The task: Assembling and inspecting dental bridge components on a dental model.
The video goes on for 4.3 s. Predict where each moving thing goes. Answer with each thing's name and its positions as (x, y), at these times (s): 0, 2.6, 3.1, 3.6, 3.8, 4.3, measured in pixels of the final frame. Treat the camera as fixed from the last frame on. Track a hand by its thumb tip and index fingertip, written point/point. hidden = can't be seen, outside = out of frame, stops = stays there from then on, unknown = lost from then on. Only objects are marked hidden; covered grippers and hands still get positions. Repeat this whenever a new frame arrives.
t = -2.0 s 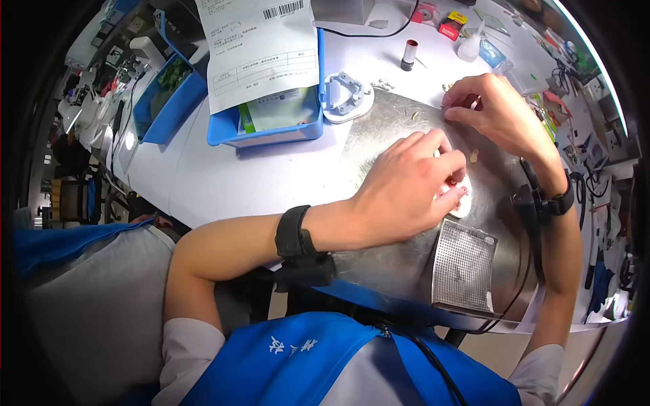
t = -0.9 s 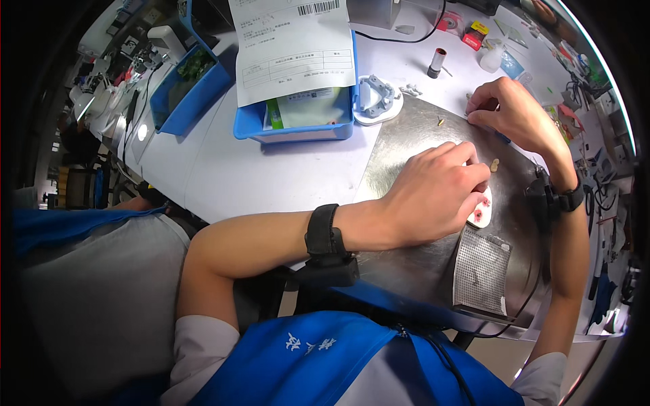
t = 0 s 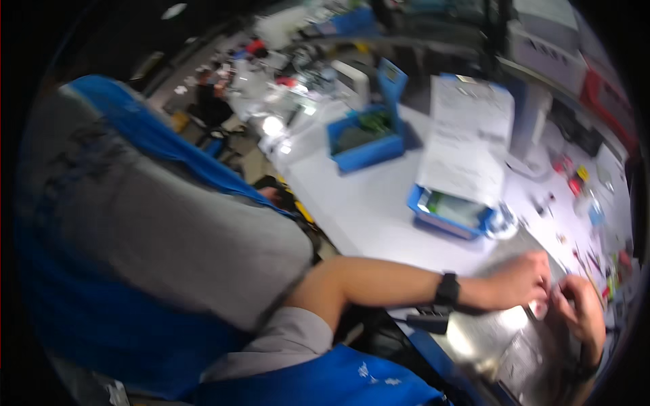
white plaster dental model with red spots: (538, 307) (532, 298) (532, 292) (532, 301) (530, 295) (530, 294)
left hand: (538, 298)/(536, 294) (535, 291)/(530, 286) (533, 283)/(532, 279) (533, 290)/(531, 285) stops
right hand: (555, 289)/(557, 290) (569, 291)/(578, 274) unknown

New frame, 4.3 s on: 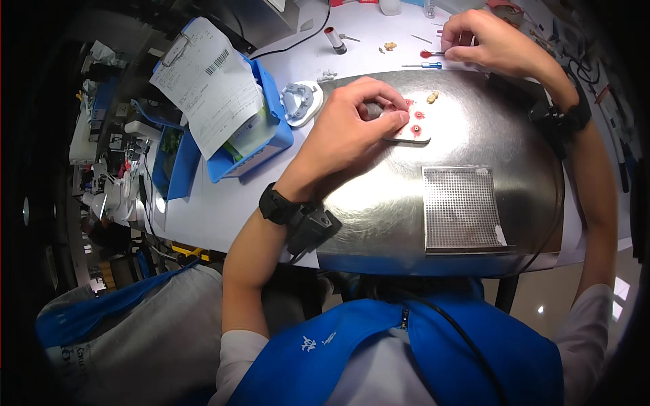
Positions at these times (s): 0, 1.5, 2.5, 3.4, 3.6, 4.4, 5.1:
white plaster dental model with red spots: (410, 123) (415, 125) (418, 124) (420, 125) (420, 125) (424, 122) (420, 126)
small blue screwdriver: (430, 66) (423, 78) (412, 83) (420, 81) (424, 80) (423, 83) (419, 79)
left hand: (404, 119)/(406, 110) (410, 116)/(411, 108) (417, 113)/(410, 109) (417, 114)/(410, 111) (419, 114)/(414, 111) (417, 115)/(413, 110) (418, 107)/(413, 111)
right hand: (455, 56)/(457, 50) (434, 85)/(429, 79) (423, 95)/(416, 83) (422, 102)/(418, 85) (430, 102)/(422, 83) (426, 100)/(423, 83) (430, 91)/(424, 79)

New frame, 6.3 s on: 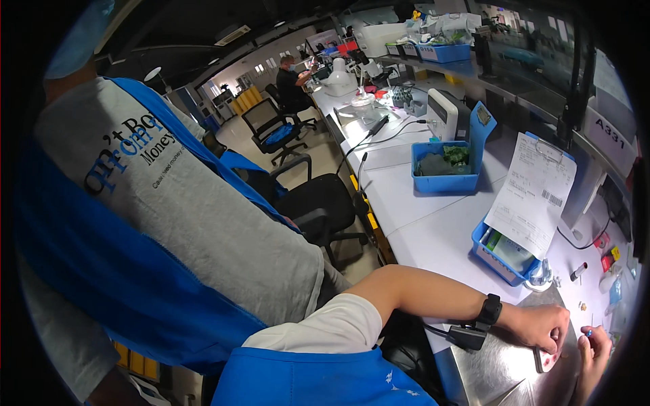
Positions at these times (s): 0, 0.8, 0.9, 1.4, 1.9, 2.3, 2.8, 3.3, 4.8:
white plaster dental model with red spots: (546, 358) (548, 344) (548, 343) (552, 342) (553, 341) (552, 343) (552, 342) (548, 340) (568, 325)
left hand: (549, 352)/(549, 350) (537, 357)/(560, 337) (537, 356)/(559, 337) (544, 354)/(557, 339) (545, 353)/(557, 339) (544, 353)/(556, 339) (542, 357)/(556, 339) (538, 352)/(560, 330) (577, 304)/(571, 328)
right hand: (585, 343)/(588, 334) (568, 345)/(570, 341) (568, 339)/(568, 338) (562, 341)/(562, 334) (562, 344)/(562, 336) (563, 344)/(561, 337) (561, 345)/(562, 333) (563, 342)/(563, 331) (573, 340)/(574, 328)

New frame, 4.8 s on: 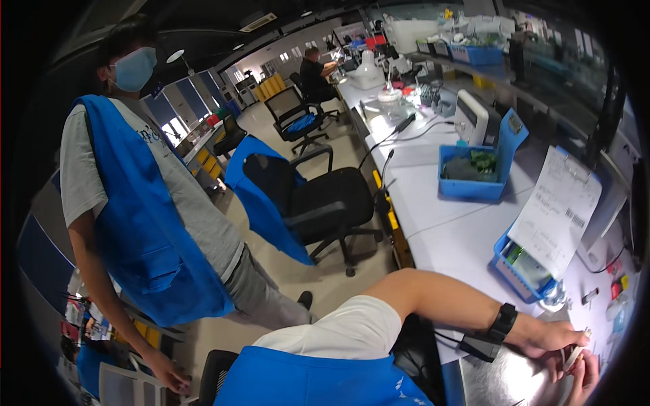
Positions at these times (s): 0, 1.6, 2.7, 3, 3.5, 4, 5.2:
white plaster dental model with red spots: (573, 358) (569, 347) (574, 354) (581, 353) (587, 356) (566, 366) (561, 369)
small yellowish tooth crown: hidden hidden (579, 359) (583, 356) (589, 362) (573, 366) (567, 369)
left hand: (585, 338)/(574, 361) (584, 324)/(570, 355) (581, 325)/(581, 361) (591, 329)/(588, 348) (559, 387)/(599, 337) (555, 390)/(579, 356) (547, 387)/(567, 360)
right hand: (573, 374)/(577, 362) (576, 355)/(576, 349) (567, 377)/(584, 358) (566, 381)/(585, 359) (583, 374)/(594, 360) (573, 378)/(583, 360) (562, 402)/(584, 369)

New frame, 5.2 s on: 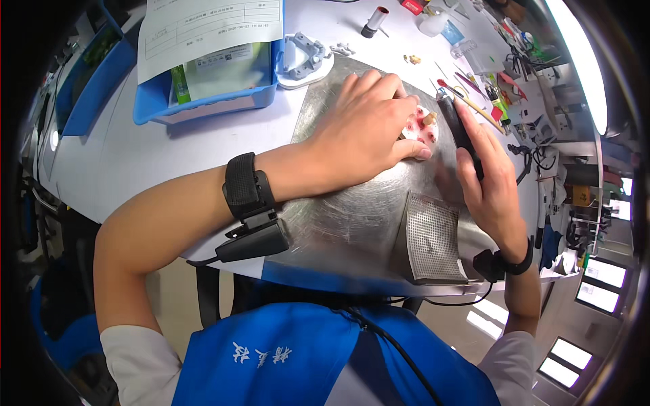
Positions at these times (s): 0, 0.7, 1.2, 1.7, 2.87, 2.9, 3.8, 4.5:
white plaster dental model with red spots: (420, 128) (418, 128) (440, 136) (435, 129) (417, 134) stops
red-tipped brush with wooden handle: (470, 105) (470, 105) (510, 140) (541, 174) (502, 159) (503, 160) (499, 172) (497, 170)
black dental rotary handpiece: (459, 130) (457, 132) hidden hidden (473, 139) stops
left hand: (422, 154)/(413, 108) (423, 140)/(418, 67) (442, 130)/(430, 118) (407, 110)/(395, 105) (414, 134)/(422, 97) (412, 134)/(420, 97) (416, 151)/(433, 106) (415, 157)/(437, 105)

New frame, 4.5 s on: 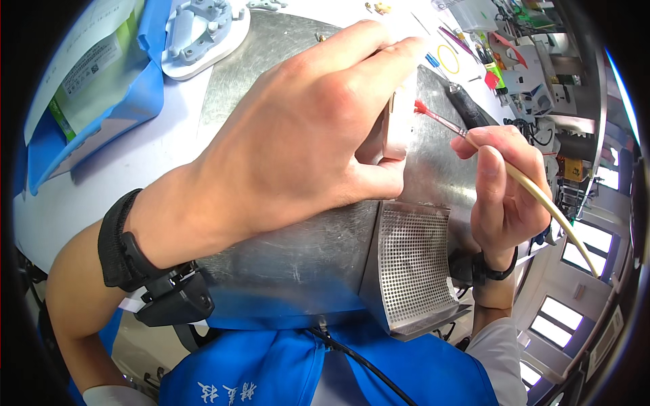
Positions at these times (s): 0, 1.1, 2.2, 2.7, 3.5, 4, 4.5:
white plaster dental model with red spots: (400, 117) (386, 117) (391, 118) (424, 144) (395, 139) (414, 143) (407, 147)
small yellowish tooth crown: hidden (347, 68) (450, 93) (454, 100) (456, 140) (449, 128) (445, 134)
red-tipped brush with wooden handle: (511, 170) (474, 83) (462, 71) stops
left hand: (392, 151)/(427, 70) (332, 60)/(338, 43) (379, 160)/(412, 69) (408, 61)/(419, 72) (408, 84)/(417, 167) (377, 42)/(413, 159) (381, 56)/(424, 158)
right hand: (479, 152)/(485, 134) (499, 88)/(484, 67) (463, 106)/(442, 93) (465, 114)/(425, 80) (468, 150)/(450, 110) (459, 151)/(452, 118) (447, 157)/(452, 129)

